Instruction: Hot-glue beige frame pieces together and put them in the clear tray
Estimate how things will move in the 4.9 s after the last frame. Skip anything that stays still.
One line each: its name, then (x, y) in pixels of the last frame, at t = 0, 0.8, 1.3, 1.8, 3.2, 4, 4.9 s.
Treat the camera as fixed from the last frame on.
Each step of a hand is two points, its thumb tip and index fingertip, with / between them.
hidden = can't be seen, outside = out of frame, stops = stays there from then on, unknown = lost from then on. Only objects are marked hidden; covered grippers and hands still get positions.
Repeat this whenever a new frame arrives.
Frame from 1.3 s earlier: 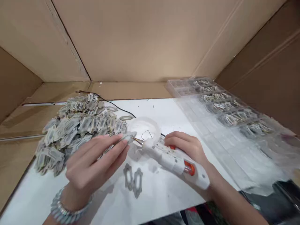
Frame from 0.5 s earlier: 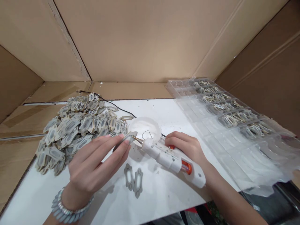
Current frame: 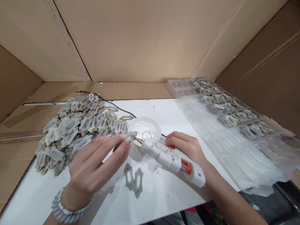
white hot glue gun: (172, 161) (172, 160) (173, 158) (181, 131) (204, 109) (176, 154) (173, 153)
beige frame piece: (126, 140) (126, 139) (125, 139) (126, 142) (134, 145) (130, 142) (131, 143)
left hand: (121, 147)/(126, 146) (122, 146)/(127, 145) (122, 145)/(127, 147) (125, 143)/(114, 137) (134, 148)/(131, 140) (127, 145)/(129, 140) (126, 149)/(125, 145)
right hand: (166, 142)/(167, 151) (166, 144)/(167, 151) (168, 149)/(168, 153) (173, 141)/(173, 138) (191, 127)/(187, 115) (168, 166)/(181, 163) (166, 168)/(177, 164)

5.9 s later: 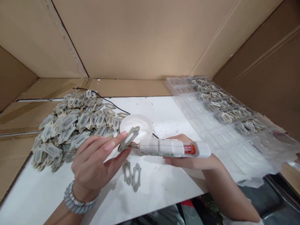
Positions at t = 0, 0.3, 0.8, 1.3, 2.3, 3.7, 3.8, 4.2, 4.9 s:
white hot glue gun: (171, 148) (171, 149) (174, 144) (214, 111) (211, 113) (170, 162) (170, 163) (168, 164) (171, 163)
beige frame piece: (127, 173) (127, 173) (127, 173) (127, 173) (127, 173) (115, 131) (115, 131) (116, 131) (118, 132)
left hand: (125, 141)/(132, 139) (126, 142)/(128, 139) (127, 136)/(126, 133) unknown
right hand: (165, 163)/(176, 159) (165, 163)/(176, 159) (166, 154)/(177, 154) (186, 121)/(189, 124) (183, 124)/(186, 124) (162, 153)/(159, 155) (161, 153)/(157, 155) (161, 153)/(157, 156) (163, 152)/(161, 156)

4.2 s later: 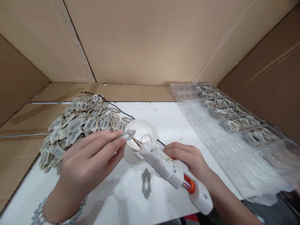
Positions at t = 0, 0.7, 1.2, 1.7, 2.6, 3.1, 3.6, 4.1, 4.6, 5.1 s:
white hot glue gun: (173, 173) (176, 172) (169, 168) (167, 166) (166, 166) (168, 162) (170, 146) (197, 133) (209, 132) (210, 131)
beige frame piece: (124, 137) (125, 138) (124, 137) (124, 137) (125, 138) (125, 137) (127, 137) (161, 155) (168, 163) (153, 154)
left hand: (120, 142)/(124, 143) (125, 141)/(127, 144) (124, 140)/(126, 144) (124, 141)/(125, 146) (124, 142)/(127, 147) (124, 141)/(126, 147) (124, 142)/(128, 143) (160, 159)/(146, 149) (158, 148)/(167, 164) (148, 159)/(149, 135)
right hand: (166, 161)/(162, 164) (168, 159)/(166, 164) (167, 157)/(164, 163) (166, 158)/(163, 162) (167, 159)/(165, 162) (166, 162)/(165, 163) (170, 150)/(177, 157) (166, 158)/(171, 146) (178, 168)/(181, 147) (188, 150)/(183, 145)

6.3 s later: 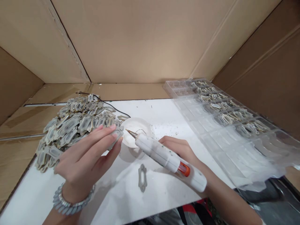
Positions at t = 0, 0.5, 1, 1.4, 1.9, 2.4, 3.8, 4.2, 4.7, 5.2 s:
white hot glue gun: (169, 161) (168, 162) (164, 160) (164, 160) (164, 160) (164, 159) (182, 120) (184, 117) (188, 114) (185, 116)
beige frame piece: (115, 136) (116, 137) (117, 138) (118, 138) (118, 138) (118, 138) (65, 123) hidden hidden hidden
beige frame piece: (142, 178) (142, 178) (142, 178) (142, 178) (142, 178) (142, 178) (142, 178) (142, 178) (144, 177) (147, 174)
left hand: (116, 138)/(119, 137) (119, 139)/(118, 140) (117, 141)/(121, 144) (120, 141)/(121, 147) (119, 141)/(122, 146) (120, 142)/(120, 145) (75, 117)/(64, 110) (101, 148)/(103, 145) (135, 175)/(151, 172) (143, 171)/(150, 175)
right hand: (157, 160)/(158, 161) (157, 164)/(156, 162) (155, 165)/(158, 164) (152, 167)/(164, 166) (157, 162)/(168, 166) (157, 162)/(169, 165) (170, 132)/(169, 125) (172, 131)/(175, 125) (177, 125)/(180, 122) (175, 126)/(179, 124)

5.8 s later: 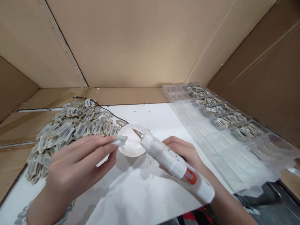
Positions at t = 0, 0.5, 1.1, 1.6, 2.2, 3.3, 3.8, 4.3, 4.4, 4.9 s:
white hot glue gun: (174, 164) (159, 173) (158, 172) (157, 171) (159, 163) (184, 141) (190, 137) (196, 132) (195, 132) (182, 137)
beige frame piece: (115, 142) (114, 142) (115, 143) (115, 142) (115, 141) (151, 159) (152, 172) (137, 160) (131, 154) (139, 158)
left hand: (113, 149)/(116, 151) (110, 151)/(113, 153) (113, 149)/(113, 153) (112, 148)/(114, 153) (113, 149)/(116, 152) (153, 166)/(140, 151) (149, 161)/(162, 160) (137, 167)/(138, 144) (133, 161)/(128, 145) (143, 161)/(127, 157)
right hand: (161, 161)/(162, 161) (156, 165)/(154, 169) (156, 167)/(158, 169) (158, 166)/(159, 169) (154, 170)/(162, 169) (155, 164)/(160, 152) unknown

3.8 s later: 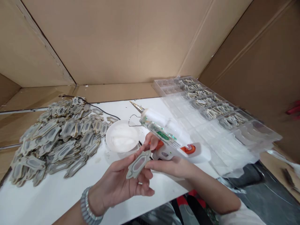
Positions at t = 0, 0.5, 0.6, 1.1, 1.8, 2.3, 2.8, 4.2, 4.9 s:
white hot glue gun: (174, 128) (180, 123) (178, 123) (167, 129) (167, 131) (161, 146) (162, 144) (147, 160) (147, 160)
beige frame piece: (139, 164) (122, 153) (115, 149) (124, 152) (133, 151) (136, 151) (104, 133) (104, 136) (104, 136)
left hand: (135, 154)/(149, 152) (121, 160)/(124, 139) (118, 155)/(114, 140) (129, 154)/(113, 152) (136, 155)/(124, 148) (132, 155)/(135, 156) (103, 143)/(106, 143) (98, 145)/(106, 146) (99, 146)/(105, 146)

